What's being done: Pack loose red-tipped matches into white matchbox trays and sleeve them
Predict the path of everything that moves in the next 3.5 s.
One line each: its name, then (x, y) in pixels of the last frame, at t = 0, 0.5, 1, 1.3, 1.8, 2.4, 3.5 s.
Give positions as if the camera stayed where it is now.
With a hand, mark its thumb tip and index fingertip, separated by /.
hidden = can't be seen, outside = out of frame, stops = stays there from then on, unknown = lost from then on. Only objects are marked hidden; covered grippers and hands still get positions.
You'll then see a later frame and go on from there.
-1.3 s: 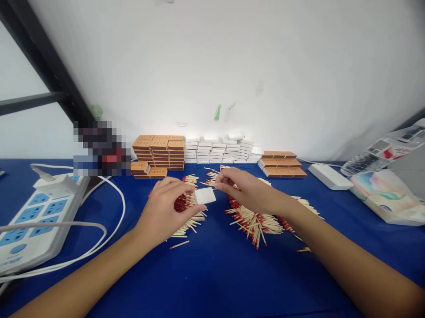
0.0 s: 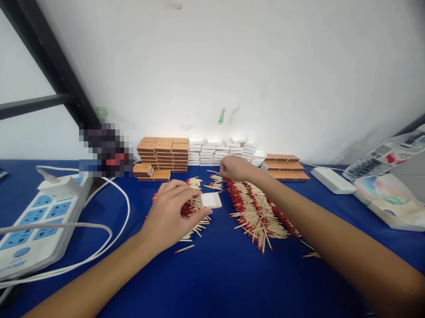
white matchbox tray: (211, 201) (206, 195) (206, 196) (204, 195) (204, 193) (203, 193) (198, 186)
left hand: (210, 211)/(203, 196) (205, 205)/(199, 189) (205, 205)/(198, 192) (204, 204)/(198, 191) (203, 202)/(196, 189) (204, 201)/(196, 190) (197, 193)/(190, 182)
right hand: (222, 174)/(225, 178) (215, 182)/(222, 187) (220, 174)/(223, 178) (222, 175)/(222, 177) (222, 174)/(221, 176) (218, 173)/(220, 176) (216, 181)/(215, 183)

